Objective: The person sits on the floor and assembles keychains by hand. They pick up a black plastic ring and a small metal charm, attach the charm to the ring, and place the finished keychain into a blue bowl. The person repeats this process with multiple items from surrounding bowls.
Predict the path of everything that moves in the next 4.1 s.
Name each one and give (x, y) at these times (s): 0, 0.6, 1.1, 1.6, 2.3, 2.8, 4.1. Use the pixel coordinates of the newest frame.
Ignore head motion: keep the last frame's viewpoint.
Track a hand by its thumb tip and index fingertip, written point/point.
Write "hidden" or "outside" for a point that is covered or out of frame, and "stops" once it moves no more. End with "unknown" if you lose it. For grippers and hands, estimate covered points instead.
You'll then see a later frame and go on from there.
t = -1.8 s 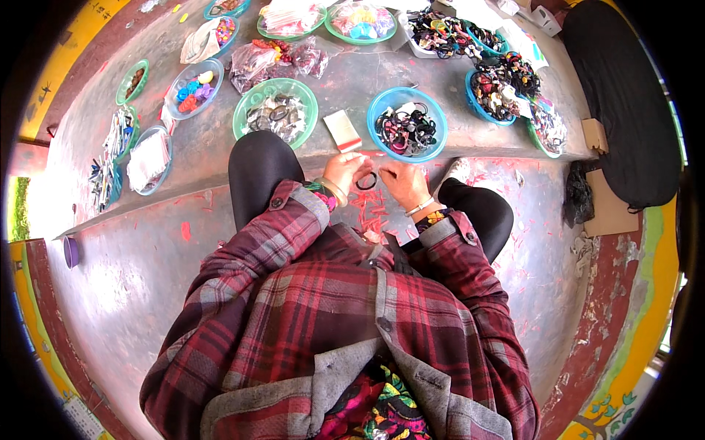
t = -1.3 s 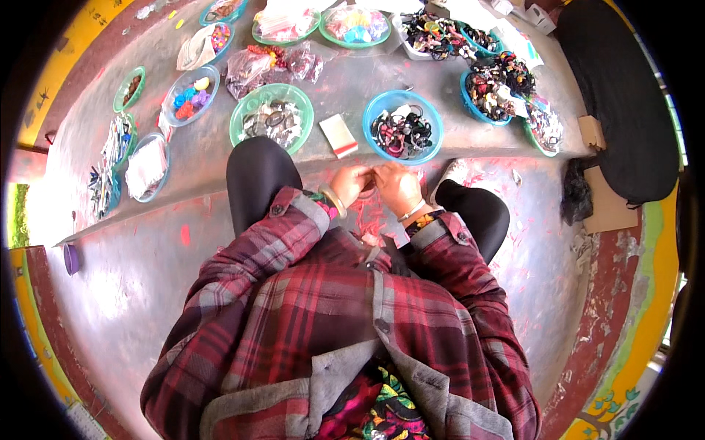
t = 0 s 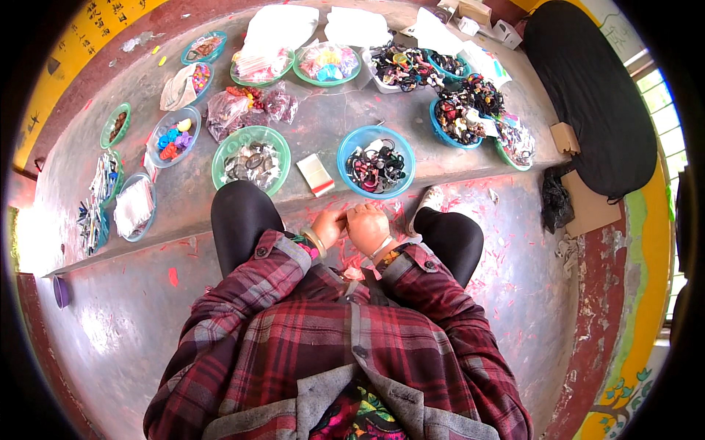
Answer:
black hair tie in a small clear bag: hidden hidden hidden (346, 218) (331, 216) (331, 216) (342, 222)
left hand: (348, 220)/(355, 217) (346, 222)/(351, 221) (346, 216)/(350, 212) (345, 211)/(353, 211) (327, 195)/(333, 195) (327, 196)/(334, 196) (333, 199)/(342, 200)
right hand: (352, 221)/(354, 218) (353, 217)/(355, 215) (352, 212)/(355, 211) (359, 204)/(358, 205) (387, 196)/(383, 196) (369, 225)/(372, 222) (364, 208)/(364, 208)

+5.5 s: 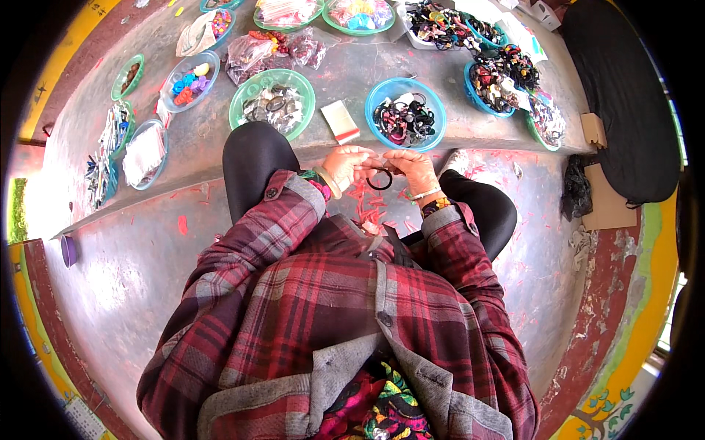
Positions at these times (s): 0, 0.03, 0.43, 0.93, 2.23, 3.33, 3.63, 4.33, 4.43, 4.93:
black hair tie in a small clear bag: (379, 178) (379, 178) (378, 177) (375, 175) (377, 172) (383, 177) (387, 166) (364, 143) (343, 129) (287, 89)
left hand: (365, 151)/(373, 153) (365, 151)/(373, 153) (369, 155)/(372, 155) (371, 156)/(374, 157) (369, 150)/(375, 152) (373, 156)/(374, 160) (375, 153)/(377, 159) (352, 147)/(354, 148) (332, 132)/(334, 131) (321, 132)/(323, 135)
right hand: (394, 157)/(387, 155) (394, 157)/(387, 156) (391, 158)/(385, 158) (387, 156)/(383, 156) (389, 156)/(388, 154) (395, 154)/(394, 157) (408, 146)/(404, 150) (410, 142)/(402, 147) (408, 143)/(400, 148) (406, 148)/(398, 153)

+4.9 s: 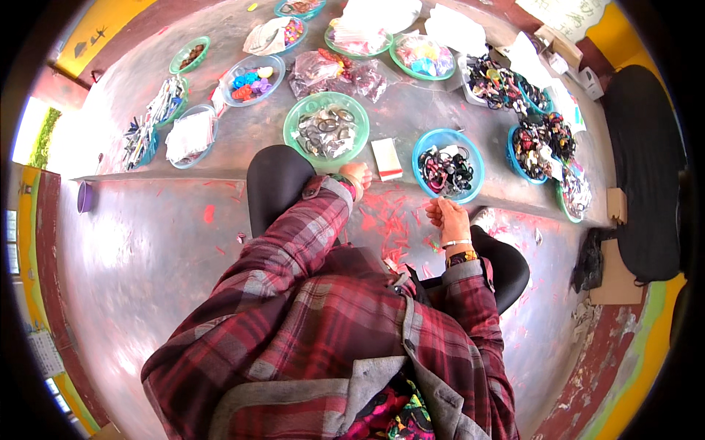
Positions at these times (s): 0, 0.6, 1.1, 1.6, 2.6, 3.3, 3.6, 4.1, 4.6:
stack of small plastic bags with red strip: (387, 159) (387, 159) (392, 154) (402, 158) (411, 215) stops
left hand: (366, 164)/(366, 167) (380, 168)/(370, 169) (386, 164)/(373, 158) (397, 163)/(401, 157) (407, 211)/(410, 209) stops
right hand: (443, 199)/(434, 202) (428, 205)/(420, 211) (417, 208)/(409, 215) (428, 198)/(420, 204) (424, 208)/(432, 209) (422, 210)/(423, 207) (423, 211)/(429, 210) (423, 211)/(430, 213) (424, 211)/(428, 195)

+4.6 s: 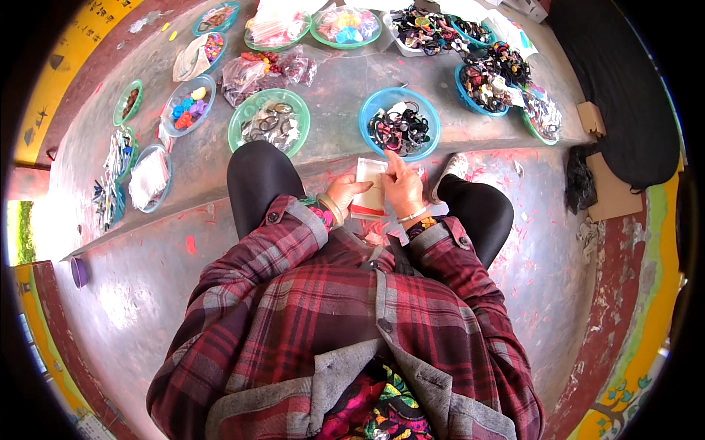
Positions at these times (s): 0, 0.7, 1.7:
right hand: (385, 176)/(385, 159) (378, 176)/(381, 177) (383, 172)/(385, 171)

